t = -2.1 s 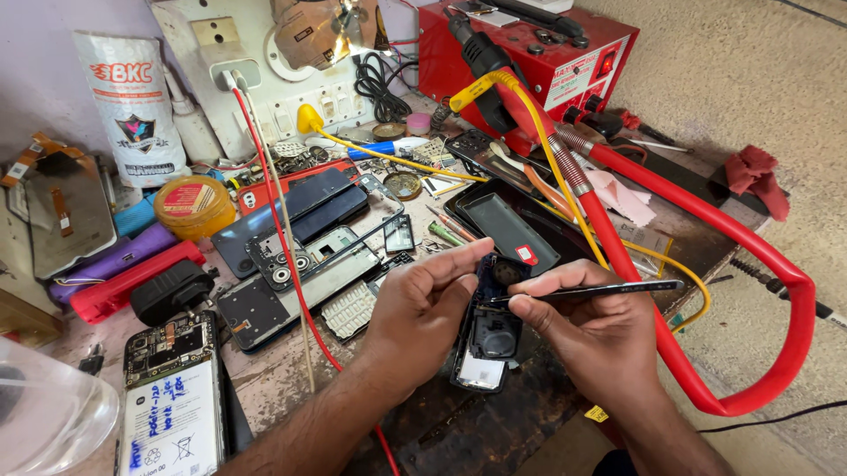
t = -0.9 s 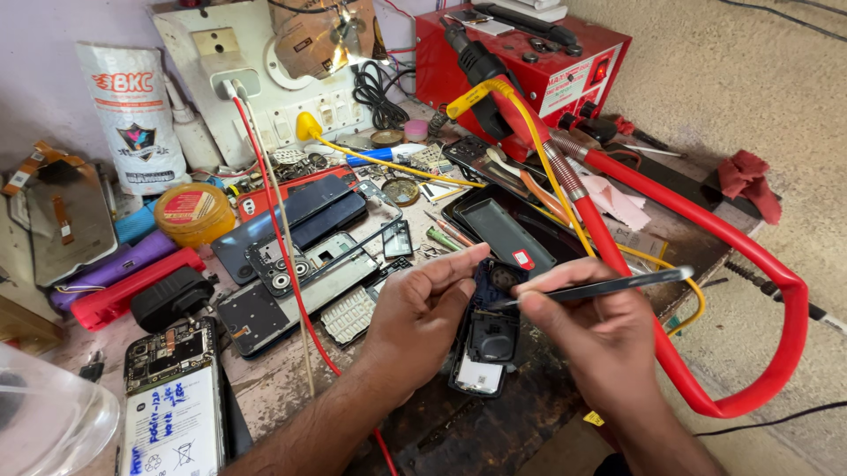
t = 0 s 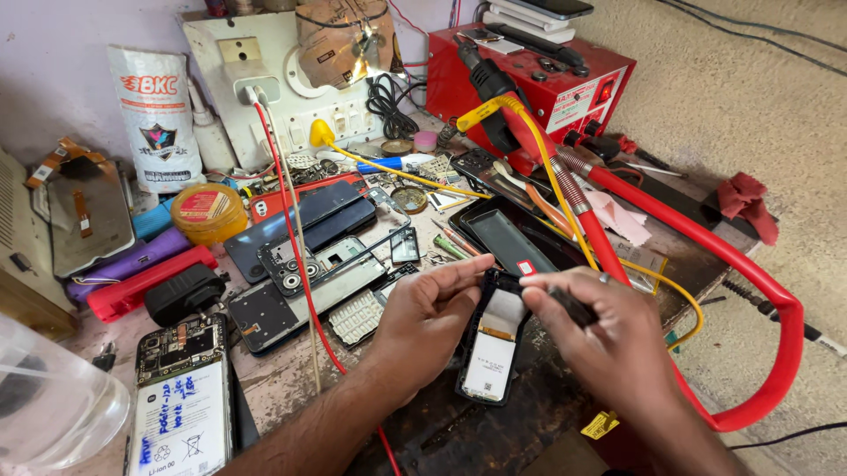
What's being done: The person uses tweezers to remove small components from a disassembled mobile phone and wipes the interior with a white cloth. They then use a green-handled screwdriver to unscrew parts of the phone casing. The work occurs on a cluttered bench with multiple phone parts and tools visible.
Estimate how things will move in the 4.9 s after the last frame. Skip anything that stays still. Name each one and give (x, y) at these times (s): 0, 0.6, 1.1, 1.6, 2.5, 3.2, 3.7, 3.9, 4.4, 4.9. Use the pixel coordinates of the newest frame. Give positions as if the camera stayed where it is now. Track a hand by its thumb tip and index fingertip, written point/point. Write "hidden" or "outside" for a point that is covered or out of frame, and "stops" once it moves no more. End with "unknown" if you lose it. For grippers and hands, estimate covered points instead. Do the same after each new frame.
disassembled keypad phone: (495, 337) (495, 340) (494, 332) (499, 332) (490, 309) (496, 305) (503, 314) (511, 317) (511, 323) (500, 321)
metal tweezers: (569, 304) (563, 292) (580, 280) (582, 280) (572, 255) (579, 258) (580, 257) (583, 251) (591, 262) (571, 263)
left hand: (478, 293)/(492, 263) (494, 306)/(493, 267) (491, 299)/(493, 263) (505, 299)/(508, 271) (485, 275)/(496, 271) (464, 254)/(491, 273) (476, 265)/(506, 277) (484, 270)/(503, 263) (488, 278)/(507, 261) (481, 276)/(496, 275)
right hand: (532, 296)/(533, 283) (520, 287)/(526, 275) (522, 295)/(512, 278) (524, 289)/(512, 278) (530, 253)/(509, 278) (518, 286)/(507, 274) (522, 287)/(510, 278) (526, 285)/(524, 284) (525, 293)/(511, 282) (512, 293)/(499, 280)

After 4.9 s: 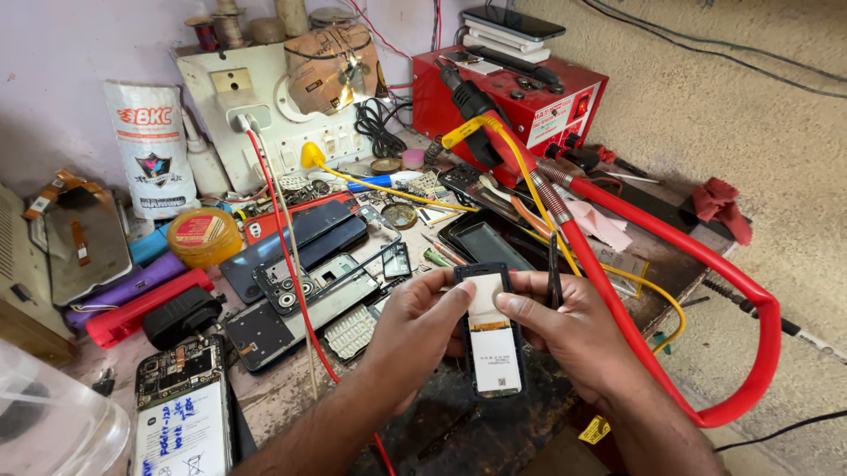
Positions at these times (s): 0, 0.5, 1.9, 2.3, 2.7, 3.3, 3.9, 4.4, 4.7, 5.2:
disassembled keypad phone: (490, 329) (481, 323) (476, 294) (468, 293) (463, 290) (463, 293) (454, 291) (459, 291) stops
metal tweezers: (555, 271) (558, 367) (565, 298) (550, 301) (540, 294) (534, 290) (625, 282) (576, 323) (575, 322) (566, 347)
left hand: (469, 287)/(484, 286) (468, 291)/(478, 279) (493, 311)/(457, 242) (486, 305)/(481, 259) (478, 301)/(479, 265) (479, 301)/(490, 276) (475, 295)/(468, 267) (481, 298)/(469, 269) stops
right hand: (500, 302)/(488, 291) (510, 399)/(496, 329) (501, 318)/(493, 311) (499, 311)/(491, 309) (491, 303)/(481, 304) (488, 302)/(483, 295) (630, 264)/(573, 254) (530, 314)/(550, 286) (527, 316)/(545, 295) (523, 328)/(539, 317)

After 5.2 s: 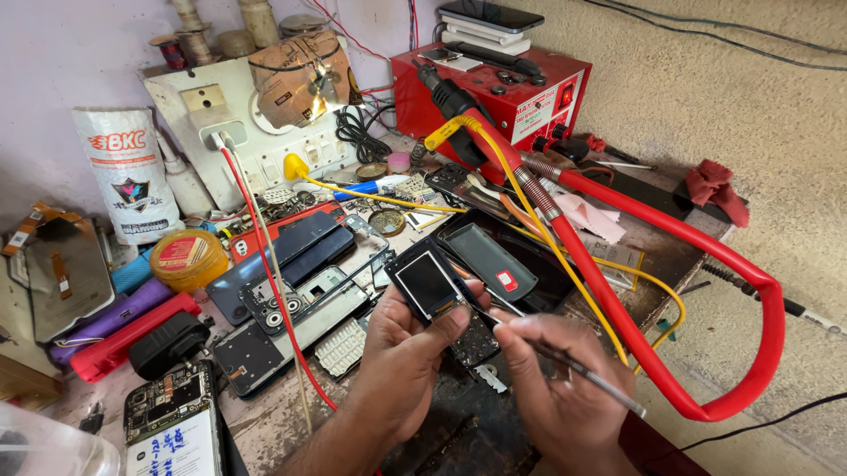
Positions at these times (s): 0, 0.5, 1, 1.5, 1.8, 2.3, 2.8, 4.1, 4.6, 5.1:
disassembled keypad phone: (442, 303) (441, 304) (447, 306) (449, 304) (455, 312) (475, 327) (477, 324) (482, 328) (484, 334) (486, 336)
metal tweezers: (553, 353) (536, 377) (553, 325) (535, 339) (536, 332) (546, 315) (518, 316) (534, 319) (535, 329) (532, 328)
left hand: (465, 313)/(455, 278) (465, 315)/(455, 280) (466, 314)/(456, 282) (470, 324)/(454, 279) (451, 295)/(446, 271) (448, 290)/(462, 299) (471, 336)/(481, 317) (479, 330)/(479, 303) (478, 332)/(477, 329) (475, 333)/(477, 333)
right hand: (507, 336)/(523, 323) (494, 342)/(506, 341) (517, 307)/(507, 295) (486, 320)/(475, 313) (491, 314)/(483, 311) (507, 314)/(501, 309) (491, 325)/(484, 303) (496, 339)/(496, 314) (496, 343)/(493, 327) (494, 344)/(496, 328)

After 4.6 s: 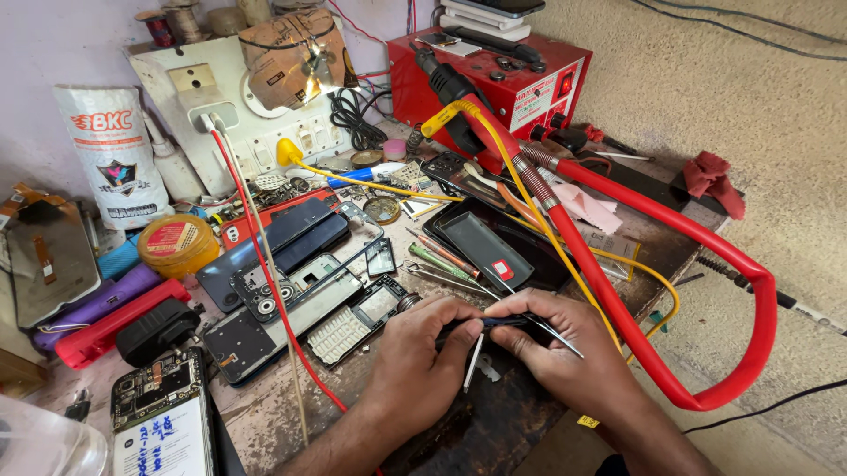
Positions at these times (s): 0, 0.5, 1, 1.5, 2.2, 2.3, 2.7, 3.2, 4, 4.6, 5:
disassembled keypad phone: (482, 325) (484, 327) (483, 322) (487, 331) (482, 302) (478, 297) (417, 280) (392, 271) (437, 288) (457, 304) (461, 302)
metal tweezers: (537, 321) (535, 322) (534, 320) (549, 321) (565, 335) (557, 331) (549, 342) (468, 391) stops
pinkish-white cloth: (589, 209) (589, 209) (589, 209) (589, 209) (589, 209) (589, 209) (589, 209) (589, 209) (611, 194) (481, 299) (470, 332)
left hand: (476, 324)/(475, 320) (473, 324)/(474, 324) (473, 320)/(477, 315) (470, 311)/(473, 333) (463, 329)/(441, 247) (457, 325)/(430, 248) (419, 286)/(420, 256) (402, 281)/(388, 235) (440, 295)/(439, 242) (458, 318)/(474, 274) (443, 303)/(471, 262)
right hand: (494, 335)/(490, 318) (491, 336)/(494, 319) (492, 331)/(490, 315) (513, 324)/(503, 295) (513, 358)/(506, 281) (500, 350)/(505, 281) (506, 303)/(498, 274) (529, 327)/(479, 288) (634, 187)/(624, 166) (487, 287)/(487, 267) (507, 318)/(475, 289)

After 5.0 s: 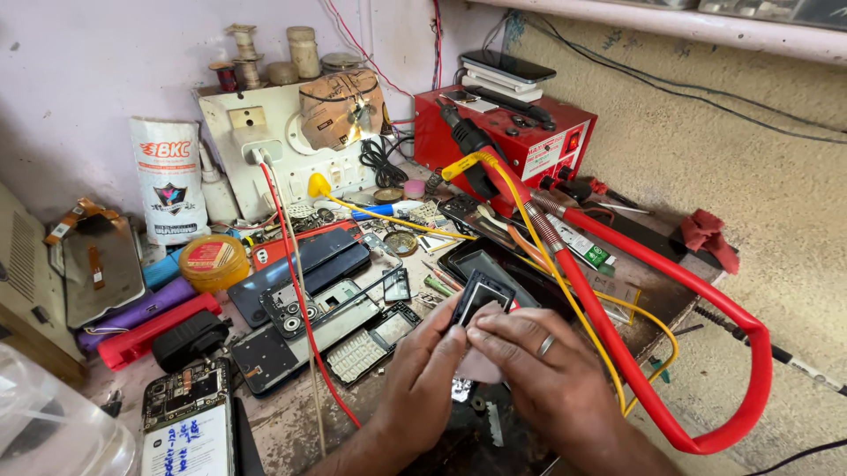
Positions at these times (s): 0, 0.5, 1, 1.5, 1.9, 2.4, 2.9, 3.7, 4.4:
disassembled keypad phone: (474, 328) (471, 336) (475, 350) (468, 344) (475, 345) (478, 361) (432, 322) (420, 319) (404, 295)
pinkish-white cloth: (482, 354) (479, 363) (493, 341) (495, 353) (536, 329) (483, 364) (580, 236) (559, 257) (559, 257)
left hand: (458, 328)/(483, 294) (455, 323)/(484, 304) (459, 330)/(490, 310) (445, 319)/(487, 315) (457, 322)/(490, 311) (455, 326)/(499, 322) (404, 296)/(443, 298) (401, 298)/(425, 295) (382, 276)/(406, 268)
right hand: (514, 346)/(487, 317) (502, 361)/(477, 335) (506, 359)/(486, 322) (509, 354)/(485, 325) (549, 335)/(535, 308) (512, 379)/(480, 342) (589, 227)/(583, 199) (470, 337)/(473, 325) (483, 325)/(489, 298)

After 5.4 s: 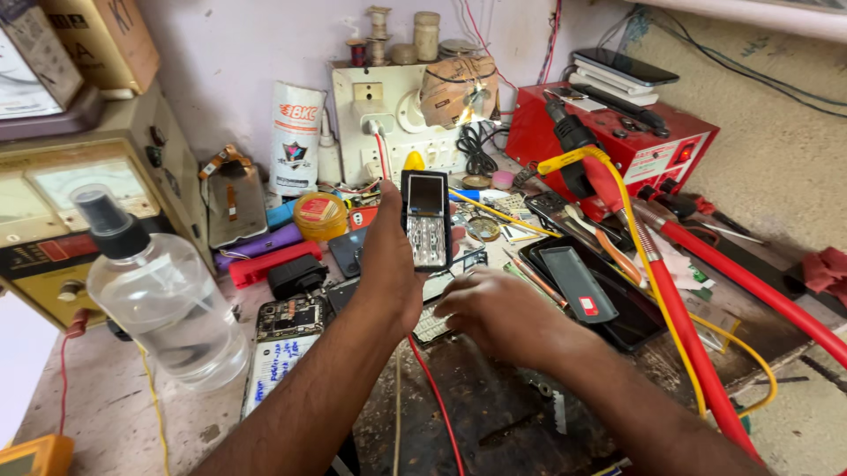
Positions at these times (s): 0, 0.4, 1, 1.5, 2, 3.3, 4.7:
disassembled keypad phone: (425, 221) (429, 235) (413, 208) (448, 232) (472, 256) (481, 271) (493, 269)
pinkish-white cloth: (678, 268) (678, 268) (678, 268) (678, 268) (678, 268) (678, 268) (590, 253)
phone front casing with white keypad: (437, 317) (434, 323) (445, 315) (542, 243) (571, 238) (538, 272) (552, 291)
left hand: (383, 183)/(435, 195) (390, 202)/(439, 209) (365, 176)/(419, 185) (451, 240)/(458, 204) (482, 268)/(462, 236) (522, 286)/(495, 249) (527, 296)/(508, 260)
right hand: (448, 328)/(436, 315) (434, 357)/(414, 333) (440, 346)/(409, 298) (557, 250)/(568, 220) (592, 262)/(593, 230) (526, 323)/(528, 287) (581, 280)/(577, 258)

